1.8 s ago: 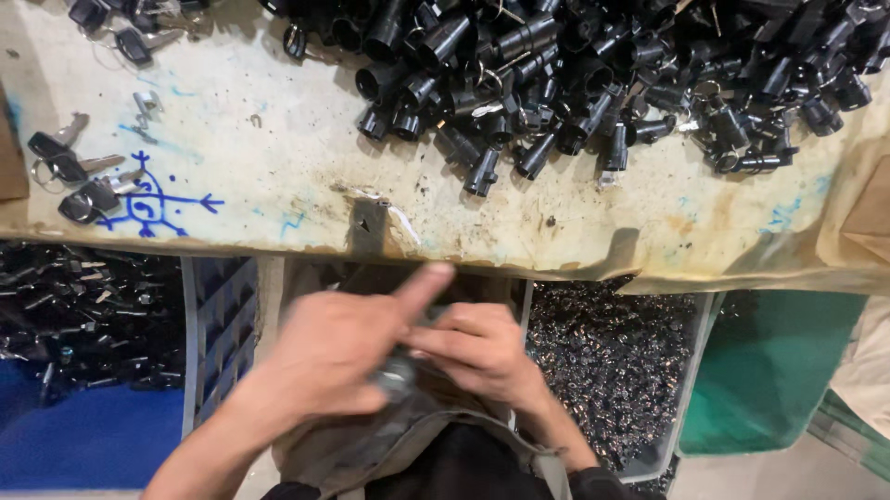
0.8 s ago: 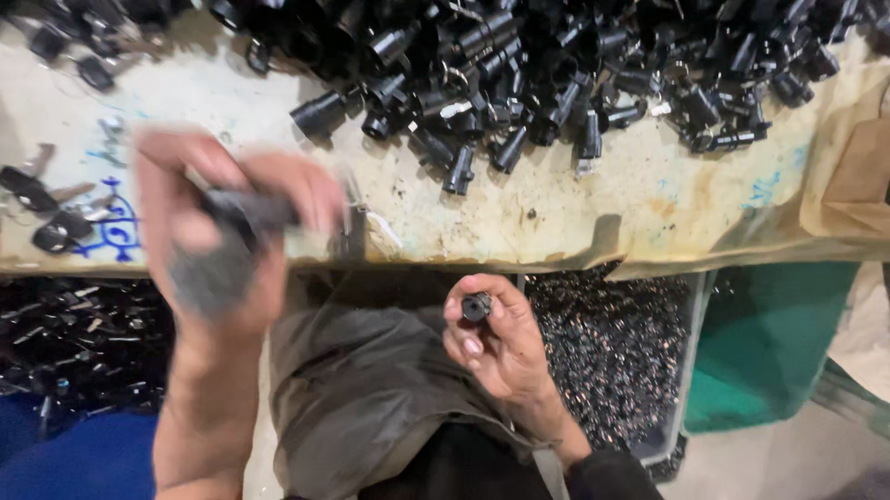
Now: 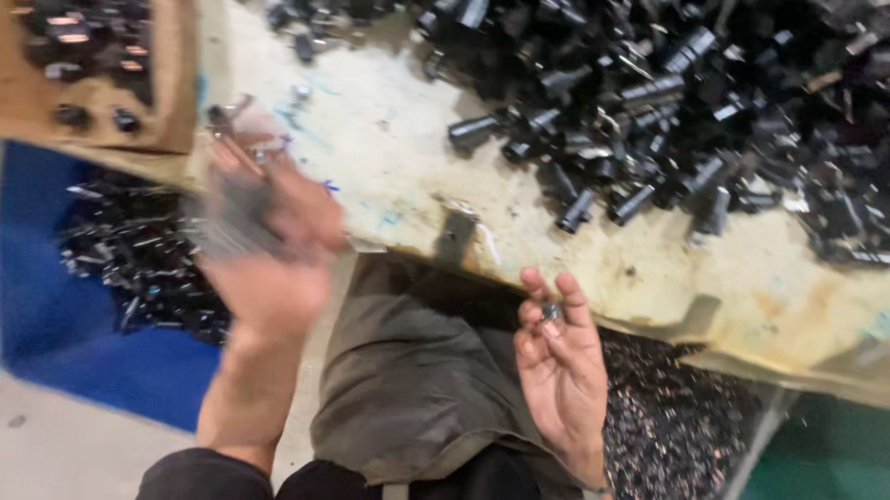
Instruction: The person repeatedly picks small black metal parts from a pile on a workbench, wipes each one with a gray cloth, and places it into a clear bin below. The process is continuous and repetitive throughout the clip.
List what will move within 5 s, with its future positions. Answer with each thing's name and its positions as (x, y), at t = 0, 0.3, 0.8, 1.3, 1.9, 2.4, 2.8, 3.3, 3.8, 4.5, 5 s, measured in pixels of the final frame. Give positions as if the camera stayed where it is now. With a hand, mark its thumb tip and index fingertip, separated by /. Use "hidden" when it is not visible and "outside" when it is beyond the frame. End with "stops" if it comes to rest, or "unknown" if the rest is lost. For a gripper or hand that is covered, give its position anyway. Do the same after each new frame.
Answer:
black lock barrel: (257, 208) (238, 165) (499, 354) (495, 384) (480, 330) hidden hidden hidden hidden hidden hidden
black lock barrel: (476, 132) (476, 132) (476, 132) (476, 132) (476, 132) (476, 132) (467, 143) (416, 212) (494, 359) (497, 360) (503, 390)
small black switch inserts: (551, 312) (534, 320) (512, 361) hidden hidden hidden hidden hidden hidden hidden hidden
handful of small black switch inserts: hidden hidden hidden hidden hidden hidden hidden (703, 432) (595, 395) (532, 381) hidden
left hand: (234, 193)/(265, 134) (210, 123)/(246, 113) (501, 380)/(536, 282) (484, 412)/(565, 309) (457, 372)/(510, 326) (422, 275)/(416, 208) (454, 208)/(453, 157) (409, 220)/(411, 188) (513, 383)/(514, 350) (512, 370)/(520, 344) (487, 419)/(548, 336)
right hand: (550, 326)/(554, 289) (560, 310)/(510, 297) (524, 376)/(534, 363) (504, 389)/(517, 376) (472, 382)/(476, 367) (679, 344)/(702, 339) (607, 344)/(620, 339) (735, 423)/(724, 406) (623, 388)/(606, 366) (558, 383)/(548, 369) (496, 397)/(511, 387)

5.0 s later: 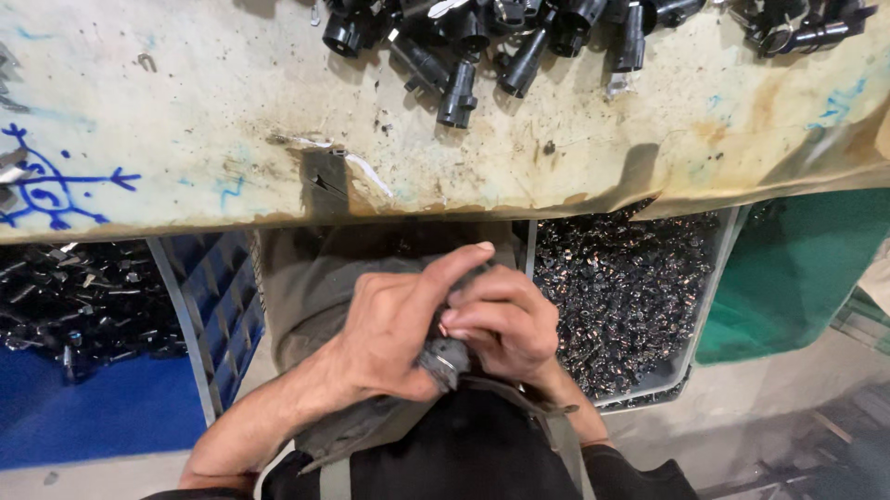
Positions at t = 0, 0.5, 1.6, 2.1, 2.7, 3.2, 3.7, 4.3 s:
black lock barrel: (442, 322) hidden (442, 299) hidden hidden hidden hidden hidden
black lock barrel: hidden hidden hidden outside (394, 264) (445, 303) (376, 294) hidden
handful of small black switch inserts: hidden hidden (464, 306) (493, 275) (496, 264) (462, 297) (492, 289) (526, 280)
left hand: (443, 350)/(477, 245) (426, 385)/(486, 269) (412, 337)/(437, 281) (310, 4)/outside (439, 273)/(414, 229) (448, 332)/(479, 214) (352, 334)/(356, 219) (334, 16)/outside
right hand: (443, 327)/(454, 314) (455, 350)/(454, 342) (468, 265)/(437, 262) (516, 254)/(472, 250) (526, 248)/(510, 240) (452, 302)/(465, 289) (432, 307)/(417, 303) (550, 260)/(514, 224)

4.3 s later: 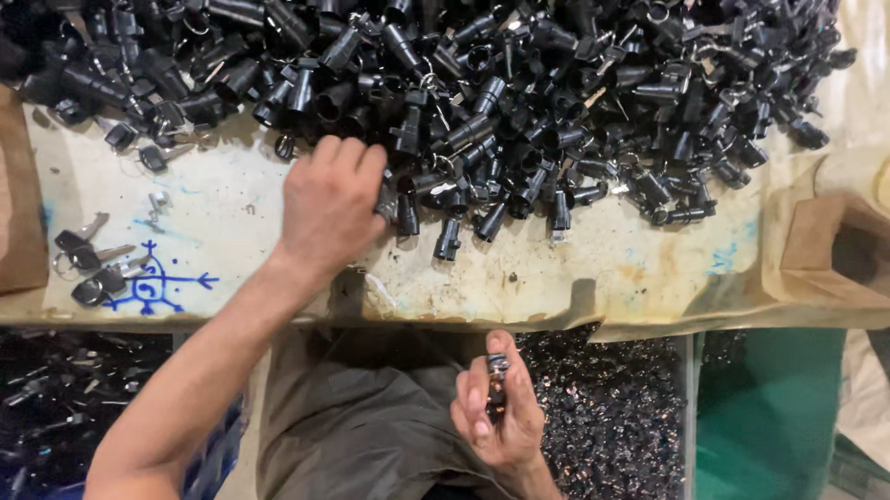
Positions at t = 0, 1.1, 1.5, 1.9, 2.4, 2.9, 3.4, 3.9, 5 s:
black lock barrel: hidden hidden hidden (326, 172) (382, 372) (416, 412) hidden hidden hidden
black lock barrel: (406, 214) (406, 214) (406, 214) (406, 214) (406, 214) (406, 214) (406, 214) (416, 228) (395, 397)
handful of small black switch inserts: (496, 382) (449, 370) (433, 366) (471, 366) (449, 379) (487, 366) (516, 355) (494, 377) hidden
left hand: (370, 199)/(372, 167) (393, 448)/(442, 326) (227, 304)/(195, 253) (322, 188)/(303, 173) (420, 383)/(406, 343) (404, 442)/(443, 331) (183, 416)/(116, 349) (384, 245)/(399, 219) (358, 447)/(387, 340)
right hand: (514, 366)/(486, 337) (422, 414)/(415, 396) (459, 349)/(421, 334) (485, 364)/(465, 340) (459, 390)/(471, 370) (431, 415)/(424, 399) (497, 362)/(489, 352) (511, 367)/(486, 331) (405, 422)/(398, 410)

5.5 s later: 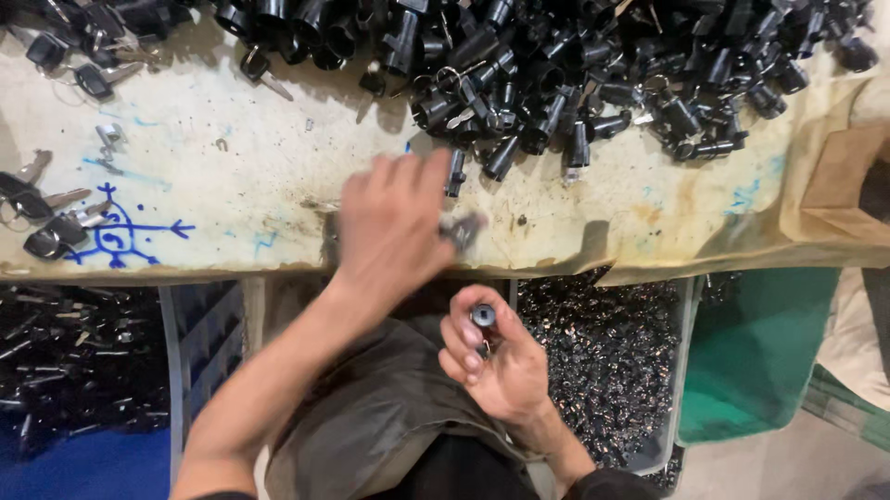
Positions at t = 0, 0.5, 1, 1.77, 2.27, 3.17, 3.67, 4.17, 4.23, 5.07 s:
black lock barrel: (453, 172) (381, 313) (432, 367) hidden hidden hidden hidden hidden hidden hidden
black lock barrel: (434, 111) (434, 111) (434, 111) (427, 101) (366, 305) hidden hidden hidden hidden hidden
black lock barrel: hidden hidden hidden hidden hidden hidden hidden (321, 161) (294, 185) (435, 357)
handful of small black switch inserts: hidden hidden hidden hidden hidden hidden hidden (614, 336) (633, 343) (469, 338)
left hand: (445, 213)/(426, 169) (422, 318)/(403, 289) (423, 397)/(472, 283) (450, 115)/(405, 78) (409, 302)/(378, 262) (186, 366)/(103, 288) (487, 135)/(492, 37) (383, 167)/(354, 140) (373, 182)/(343, 158) (428, 371)/(439, 325)
right hand: (509, 311)/(468, 299) (510, 324)/(495, 301) (446, 367)/(447, 348) (505, 318)/(463, 300) (503, 329)/(489, 302) (588, 309)/(603, 294) (530, 293)/(575, 285) (634, 329)/(630, 310) (657, 337)/(649, 317) (486, 330)/(476, 323)

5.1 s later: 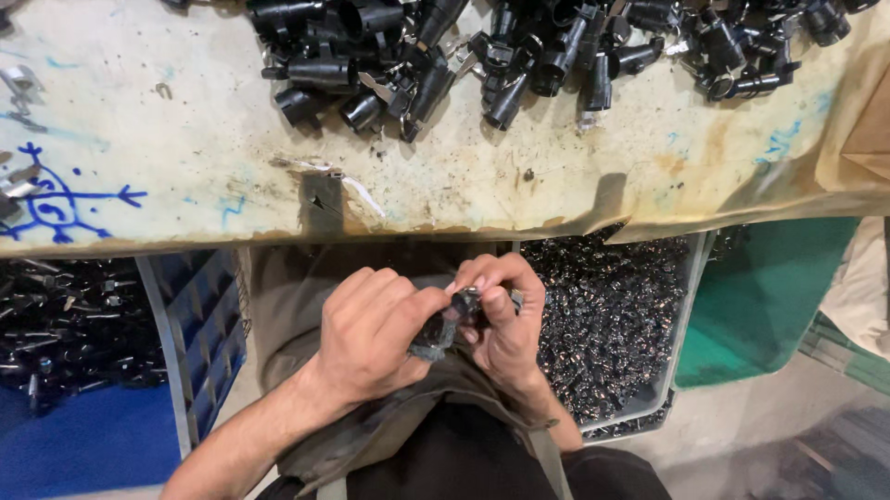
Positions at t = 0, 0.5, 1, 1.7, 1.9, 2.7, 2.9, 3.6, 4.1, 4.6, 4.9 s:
black lock barrel: (432, 328) (430, 331) (402, 347) hidden hidden hidden hidden hidden hidden hidden hidden
black lock barrel: hidden hidden hidden (289, 5) (135, 211) (376, 300) (382, 303) (417, 345) (414, 359) hidden hidden
handful of small black switch inserts: (469, 306) (486, 350) (462, 351) (488, 307) (474, 298) (467, 304) (468, 310) hidden hidden hidden (453, 279)
left hand: (425, 341)/(436, 295) (436, 352)/(451, 263) (376, 376)/(408, 258) (321, 65)/outside (246, 247)/(238, 175) (424, 310)/(419, 268) (431, 309)/(427, 276) (409, 374)/(450, 249) (406, 389)/(458, 255) (296, 382)/(284, 263) (141, 306)/(38, 252)
right hand: (488, 298)/(477, 288) (438, 331)/(448, 322) (429, 333)/(428, 321) (523, 280)/(473, 276) (505, 254)/(462, 266) (443, 302)/(450, 279) (439, 303)/(452, 284) (430, 345)/(431, 329) (428, 354)/(430, 336) (443, 298)/(435, 284) (475, 245)/(436, 230)

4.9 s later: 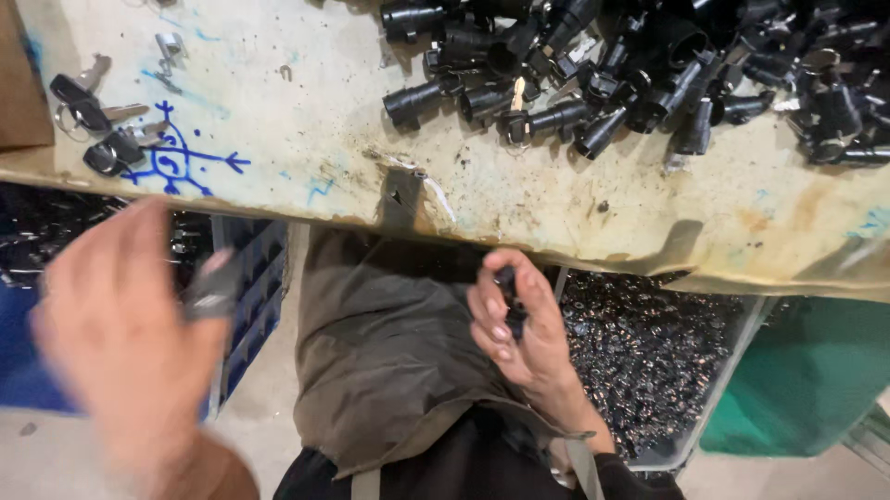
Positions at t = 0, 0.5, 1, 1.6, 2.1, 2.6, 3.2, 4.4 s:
black lock barrel: (414, 101) (396, 201) (473, 334) (461, 356) hidden hidden hidden hidden
black lock barrel: hidden hidden hidden (410, 24) (410, 24) (328, 153) (480, 335) hidden
handful of small black switch inserts: (510, 297) (534, 306) (488, 333) (493, 312) (497, 294) (537, 287) (513, 346) (531, 314)
left hand: (223, 266)/(154, 202) (415, 236)/(405, 170) (468, 363)/(514, 252) (443, 378)/(510, 255) (280, 213)/(253, 134) (394, 186)/(374, 146) (481, 365)/(507, 301) (425, 113)/(447, 38)
right hand: (540, 269)/(502, 246) (556, 313)/(551, 300) (482, 346)/(500, 331) (468, 348)/(463, 333) (525, 277)/(479, 260) (559, 299)/(545, 267) (527, 357)/(538, 342) (559, 313)/(524, 299)

